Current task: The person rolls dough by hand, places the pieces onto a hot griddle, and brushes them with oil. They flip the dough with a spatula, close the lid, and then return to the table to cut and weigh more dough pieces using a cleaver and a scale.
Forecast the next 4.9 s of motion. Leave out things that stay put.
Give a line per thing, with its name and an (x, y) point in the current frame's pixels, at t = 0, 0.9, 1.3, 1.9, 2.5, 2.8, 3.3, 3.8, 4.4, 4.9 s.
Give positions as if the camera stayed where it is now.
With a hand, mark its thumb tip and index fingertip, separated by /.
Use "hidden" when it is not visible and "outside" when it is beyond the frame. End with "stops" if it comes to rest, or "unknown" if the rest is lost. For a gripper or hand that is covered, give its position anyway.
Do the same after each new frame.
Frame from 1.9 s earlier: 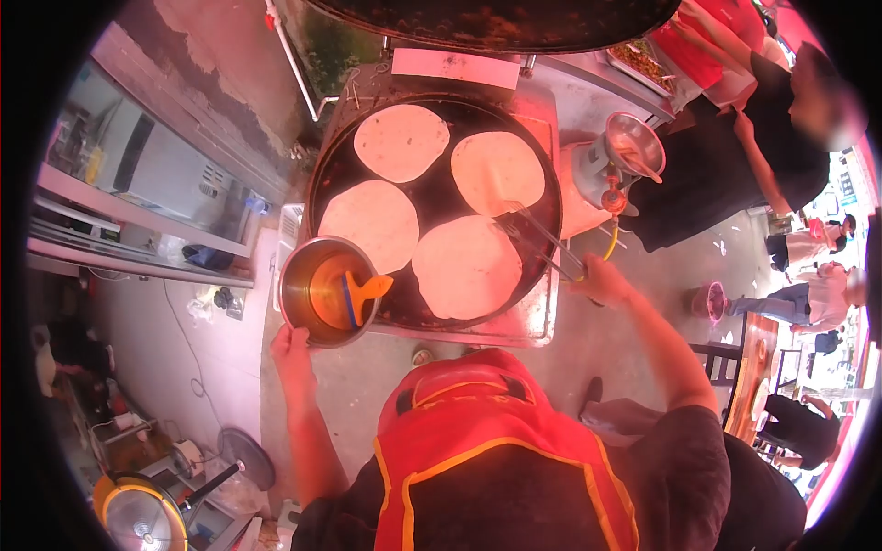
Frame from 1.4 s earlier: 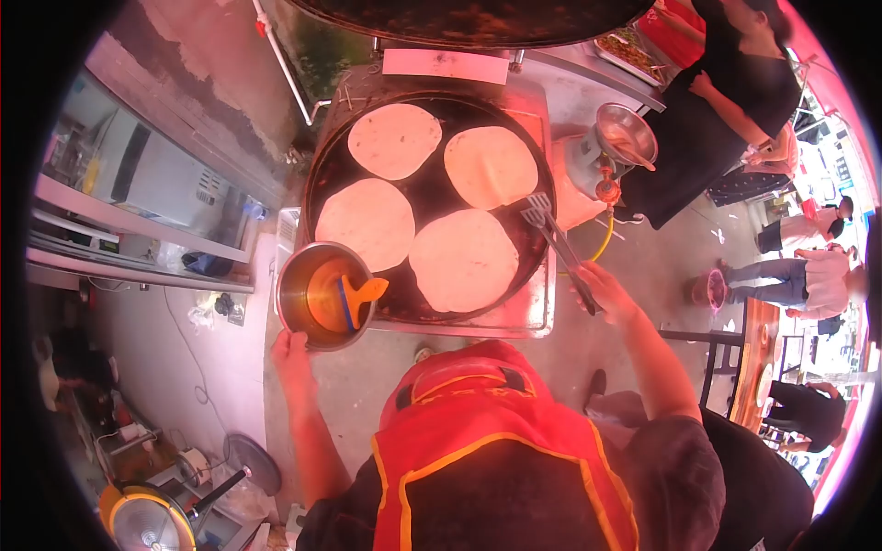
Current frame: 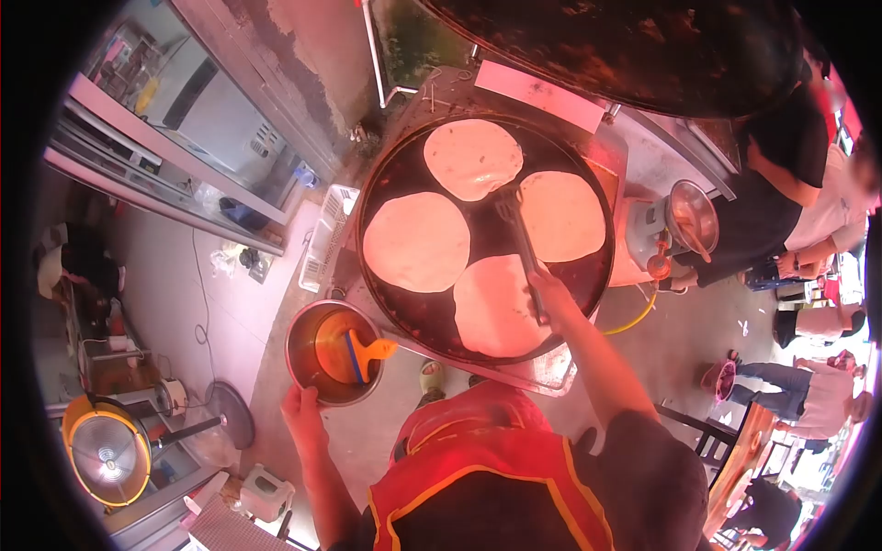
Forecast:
metal tongs: (525, 251) (504, 150) (469, 208) (473, 240) (417, 290) (501, 294) (441, 339) (407, 349) (617, 332) (563, 305)
steel oil pot: (335, 353) (331, 358) (325, 362) (322, 363) (317, 361) (318, 356) (316, 362) (314, 362) (337, 347) (359, 339)
round flatbread: (473, 158) (497, 130) (474, 158) stops
round flatbread: (502, 306) (502, 306) (502, 306) (502, 306) (502, 306) (502, 306) (502, 306) (502, 306) (502, 306) (515, 293)
left hand: (311, 390)/(316, 380) (309, 395)/(315, 385) (304, 400)/(308, 391) (302, 401)/(308, 394) (296, 398)/(303, 394) (295, 392)/(301, 388) (294, 397)/(299, 390) (290, 395)/(297, 390) (308, 383)/(314, 375) (326, 377)/(333, 368)
right hand: (529, 268)/(522, 270) (512, 190)/(512, 194) (494, 251)/(503, 237) (507, 250)/(511, 263) (477, 314)/(476, 287) (537, 329)/(538, 331) (467, 351)/(463, 360) (429, 366)/(427, 371) (639, 339)/(639, 346) (596, 337)/(591, 334)

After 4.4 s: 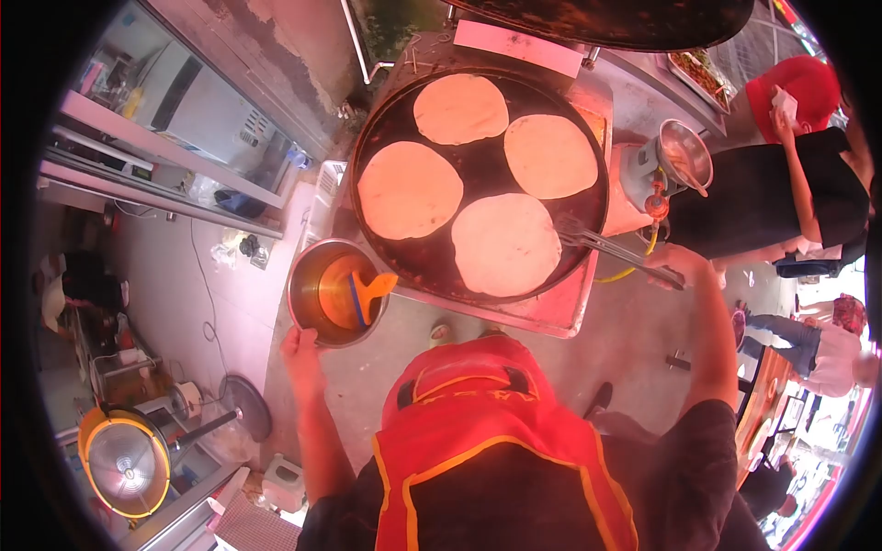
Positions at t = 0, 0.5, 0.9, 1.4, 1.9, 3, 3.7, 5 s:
metal tongs: (620, 252) (560, 221) (537, 301) (605, 291) (617, 295) (658, 43) (654, 36) hidden
steel oil pot: (338, 293) (359, 279) (356, 269) (347, 279) (382, 261) (510, 194) (510, 197) (468, 232)
orange and blue oil brush: (367, 293) (367, 293) (367, 293) (367, 293) (367, 293) (367, 293) (367, 293) (503, 215)
left hand: (310, 334)/(316, 326) (328, 321)/(335, 311) (323, 306)/(331, 300) (318, 312)/(323, 306) (341, 288)/(349, 279) (520, 226)/(499, 225) (521, 231)/(503, 230) (425, 243)/(426, 249)
right hand: (644, 262)/(644, 270) (599, 257)/(593, 257) (576, 330)/(577, 302) (623, 312)/(623, 324) (608, 346)/(609, 337) (657, 74)/(662, 70) (657, 81)/(667, 65) (498, 224)/(501, 218)

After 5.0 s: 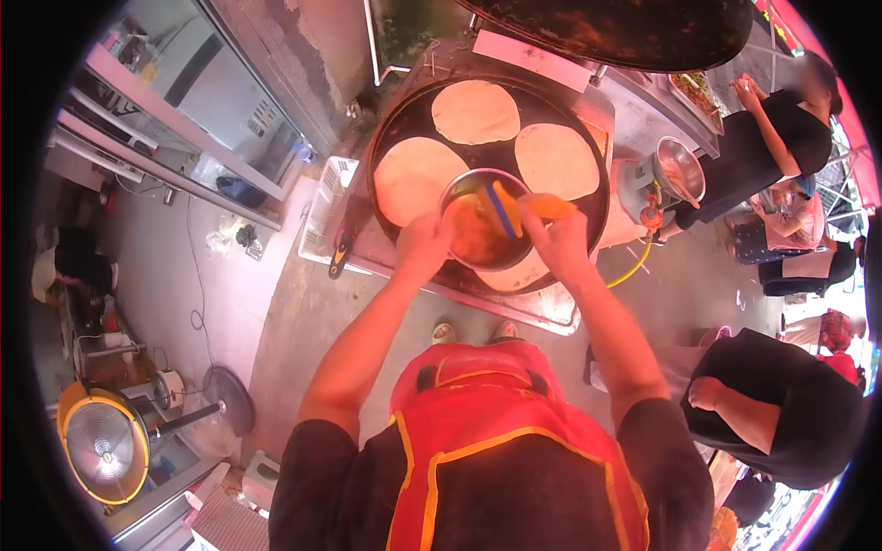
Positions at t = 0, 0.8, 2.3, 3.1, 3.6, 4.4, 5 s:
steel oil pot: (487, 219) (473, 184) (352, 181) (392, 187) (379, 186) (371, 190) (391, 195)
orange and blue oil brush: (517, 208) (571, 169) (572, 152) (603, 164) (545, 217) (477, 283) (493, 180)
left hand: (446, 226)/(445, 233) (433, 199)/(430, 210) (318, 199)/(325, 194) (356, 205)/(364, 199) (340, 204)/(349, 200) (329, 205)/(338, 203) (347, 207)/(352, 210)
right hand: (521, 207)/(522, 203) (596, 158)/(589, 160) (584, 129)/(582, 138) (600, 157)/(602, 156) (547, 200)/(545, 208) (487, 267)/(491, 262) (503, 163)/(499, 165)

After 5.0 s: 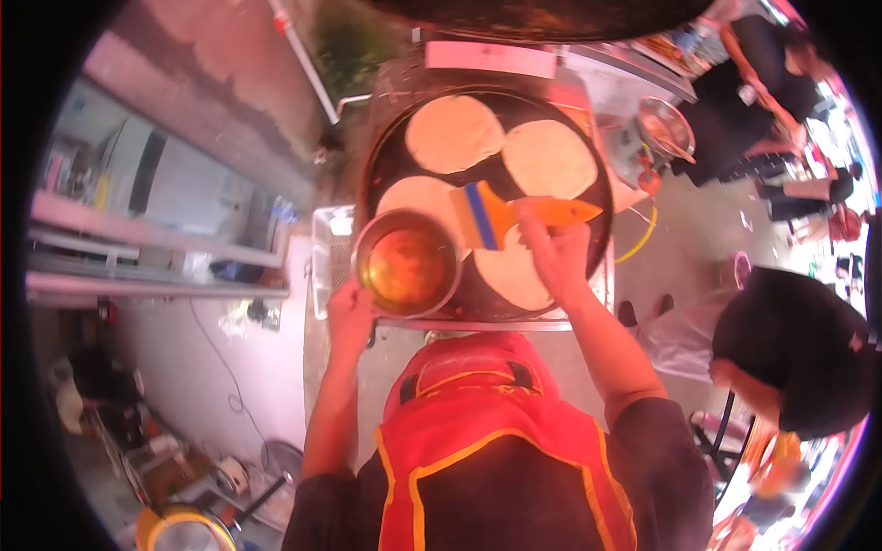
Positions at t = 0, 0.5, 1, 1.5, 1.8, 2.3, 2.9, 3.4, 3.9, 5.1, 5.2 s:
steel oil pot: (407, 263) (378, 268) (315, 318) (331, 308) (350, 297) (375, 287) (426, 244) (380, 253) (306, 291) (257, 486) (244, 482)
orange and blue oil brush: (504, 215) (475, 197) (393, 229) (459, 180) (434, 214) (496, 137) (488, 193) (138, 495) stops
large domed griddle lid: (531, 15) (531, 15) (531, 15) (531, 15) (531, 15) (531, 15) (531, 15) outside outside (429, 240) (429, 240)
left hand: (366, 290)/(372, 290) (343, 301)/(349, 304) (291, 356)/(296, 353) (305, 345)/(312, 343) (320, 333)/(326, 331) (347, 317)/(353, 314) (390, 272)/(396, 272) (350, 291)/(356, 290) (285, 335)/(289, 328) (263, 513)/(268, 513) (250, 508)/(255, 508)
right hand: (522, 213)/(517, 212) (494, 189)/(485, 196) (397, 222)/(390, 214) (458, 192)/(462, 188) (432, 215)/(432, 210) (507, 128)/(505, 141) (505, 185)/(501, 181) unknown

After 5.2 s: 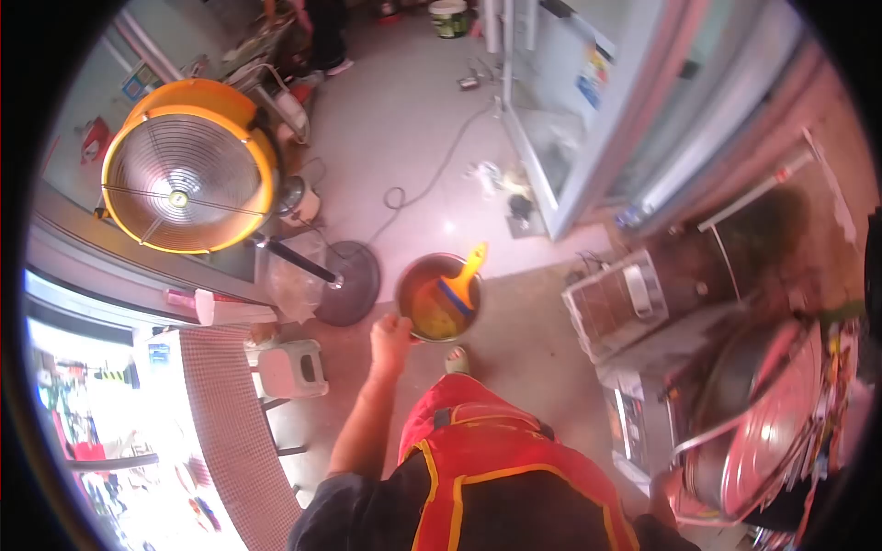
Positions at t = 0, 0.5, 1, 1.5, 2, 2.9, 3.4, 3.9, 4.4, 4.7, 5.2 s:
steel oil pot: (438, 298) (369, 138) (310, 84) (255, 71) (236, 81) stops
yellow dough scraper: hidden hidden hidden (250, 48) (250, 48) (250, 48) (247, 50) (233, 54) (240, 54) (240, 51) (245, 43)
white and blue plastic packet: hidden hidden hidden hidden (204, 91) (204, 91) (204, 91) (204, 91) (205, 90) (203, 87) (212, 65)
left hand: (407, 320)/(410, 328) (343, 152)/(348, 160) (298, 88)/(304, 89) (252, 71)/(254, 74) (237, 78)/(239, 79) (258, 59)/(251, 64) (259, 66)/(256, 71) (212, 74)/(206, 77) (207, 84)/(205, 83) (203, 81)/(202, 80) (211, 57)/(211, 59)
right hand: (668, 464)/(677, 464) (573, 267)/(579, 270) (394, 33)/(397, 34) (457, 59)/(463, 61) (335, 15)/(337, 15) (260, 42)/(259, 45) (251, 44)/(247, 45) (235, 49)/(234, 51) (240, 49)/(239, 52) (241, 46)/(240, 49) (246, 37)/(244, 41)

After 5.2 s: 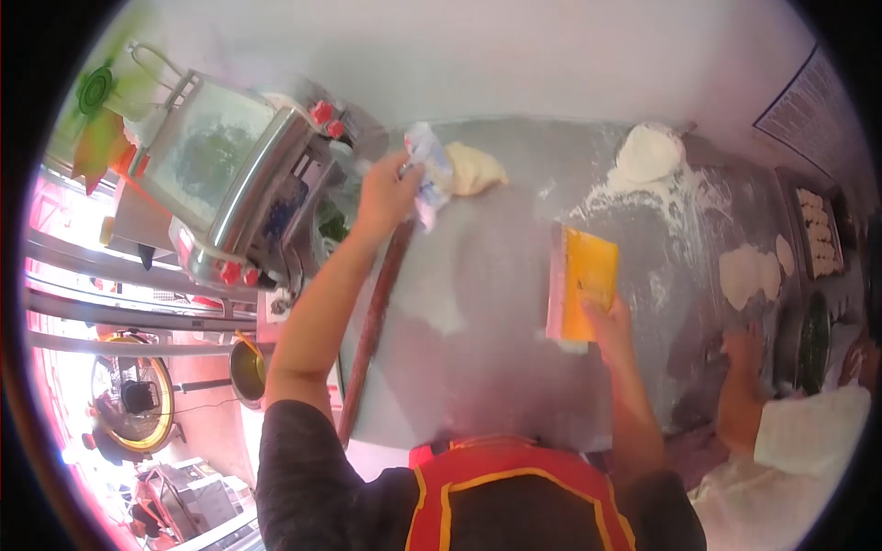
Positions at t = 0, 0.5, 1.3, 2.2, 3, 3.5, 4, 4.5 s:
yellow dough scraper: (583, 284) (543, 340) (480, 383) (508, 372) (523, 380) (519, 377) (503, 377) (482, 383)
white and blue plastic packet: (427, 171) (461, 313) (470, 332) (463, 344) (463, 341) (463, 341) (467, 343) (479, 342)
left hand: (419, 169)/(414, 172) (455, 326)/(445, 328) (460, 349)/(466, 341) (449, 359)/(454, 347) (467, 365)/(466, 351) (461, 356)/(459, 345) (458, 350)/(469, 348) (463, 360)/(476, 354)
right hand: (587, 304)/(587, 286) (550, 360)/(554, 338) (513, 418)/(497, 390) (532, 404)/(527, 369) (540, 401)/(549, 363) (535, 401)/(544, 361) (527, 413)/(523, 383) (517, 420)/(500, 390)

